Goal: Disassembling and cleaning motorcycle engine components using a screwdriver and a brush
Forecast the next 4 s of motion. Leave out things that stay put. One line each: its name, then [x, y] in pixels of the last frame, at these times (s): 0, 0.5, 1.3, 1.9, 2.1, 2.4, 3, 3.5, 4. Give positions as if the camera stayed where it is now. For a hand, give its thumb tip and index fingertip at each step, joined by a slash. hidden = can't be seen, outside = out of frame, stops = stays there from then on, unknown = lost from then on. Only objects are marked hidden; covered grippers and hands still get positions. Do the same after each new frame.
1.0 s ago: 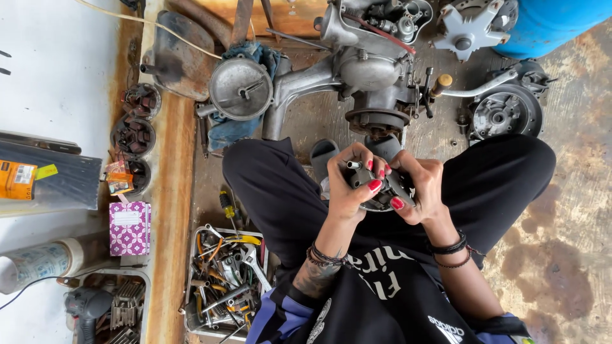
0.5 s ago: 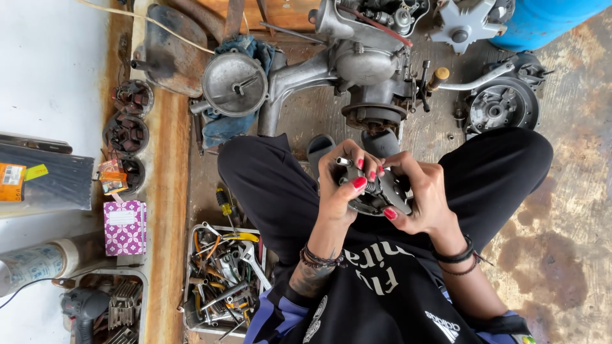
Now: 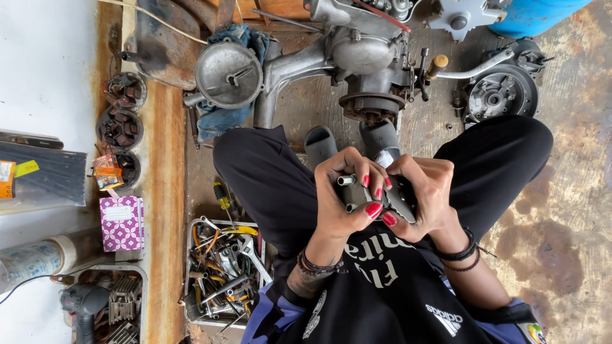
gray metal brake caliper: [376, 196] [375, 182] [377, 184] [378, 182] [378, 204] [384, 220] [384, 208] [372, 206] [335, 166]
left hand: [386, 206]/[365, 187] [381, 184]/[362, 172] [381, 182]/[364, 169] [393, 185]/[373, 172] [396, 220]/[375, 199] [384, 242]/[367, 215] [369, 212]/[361, 198] [334, 179]/[347, 173] [291, 143]/[327, 142]
right hand: [381, 224]/[388, 180] [381, 208]/[387, 172] [384, 208]/[388, 172] [382, 214]/[386, 168] [383, 235]/[393, 181] [392, 249]/[397, 201] [389, 250]/[396, 205] [415, 263]/[403, 167] [415, 61]/[426, 48]

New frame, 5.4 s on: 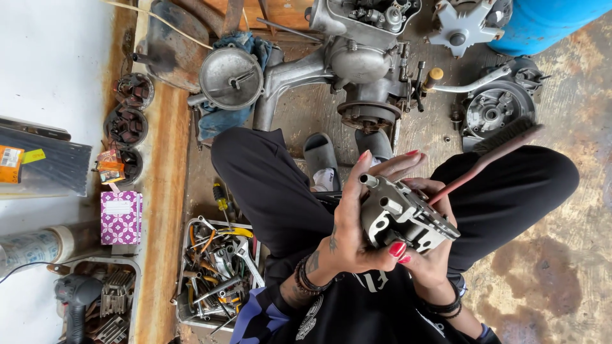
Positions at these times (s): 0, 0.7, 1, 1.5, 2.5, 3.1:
gray metal brake caliper: [405, 216] [400, 216] [389, 211] [336, 181] [348, 184] [345, 179]
red-handled wire brush: [483, 162] [489, 175] [473, 175] [429, 201] [357, 220] [358, 211]
left hand: [396, 251]/[366, 155] [393, 232]/[375, 159] [375, 221]/[362, 148] [303, 160]/[346, 130] [331, 178]/[335, 150] [334, 180]/[337, 152]
right hand: [399, 255]/[411, 189] [392, 238]/[412, 199] [395, 250]/[404, 193] [436, 225]/[426, 228] [383, 254]/[381, 232] [384, 251]/[385, 226]

